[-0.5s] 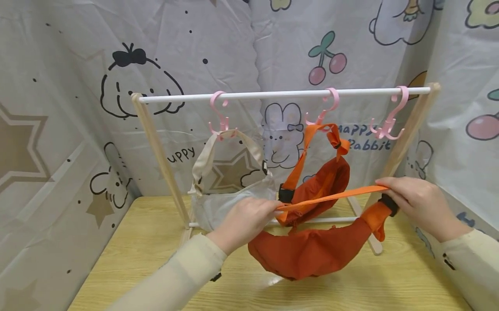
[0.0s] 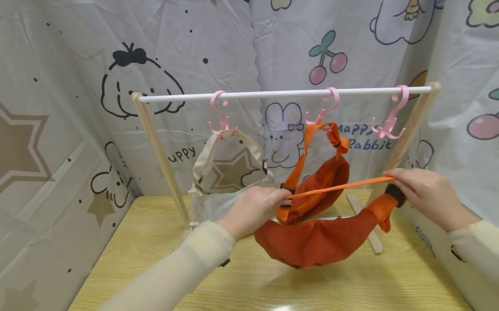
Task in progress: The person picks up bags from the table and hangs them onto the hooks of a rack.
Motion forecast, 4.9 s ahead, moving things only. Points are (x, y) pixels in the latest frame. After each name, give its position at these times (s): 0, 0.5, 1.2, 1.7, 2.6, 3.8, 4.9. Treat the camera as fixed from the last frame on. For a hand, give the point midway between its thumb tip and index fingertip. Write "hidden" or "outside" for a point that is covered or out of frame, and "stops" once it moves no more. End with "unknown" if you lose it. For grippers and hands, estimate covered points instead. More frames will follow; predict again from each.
orange waist bag: (317, 241) (324, 236) (330, 225) (333, 210) (337, 195) (335, 188) (335, 192)
left hand: (282, 199) (293, 189) (304, 178) (300, 161) (308, 146) (305, 134) (304, 141)
right hand: (378, 178) (389, 168) (398, 150) (403, 136) (412, 117) (403, 121) (397, 128)

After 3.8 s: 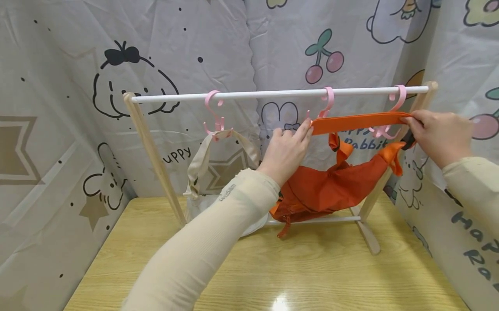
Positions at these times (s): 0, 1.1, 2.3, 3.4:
orange waist bag: (332, 189) (332, 193) (331, 208) (336, 209)
left hand: (301, 135) (301, 142) (299, 177) (290, 205)
right hand: (400, 121) (394, 128) (372, 139) (363, 175)

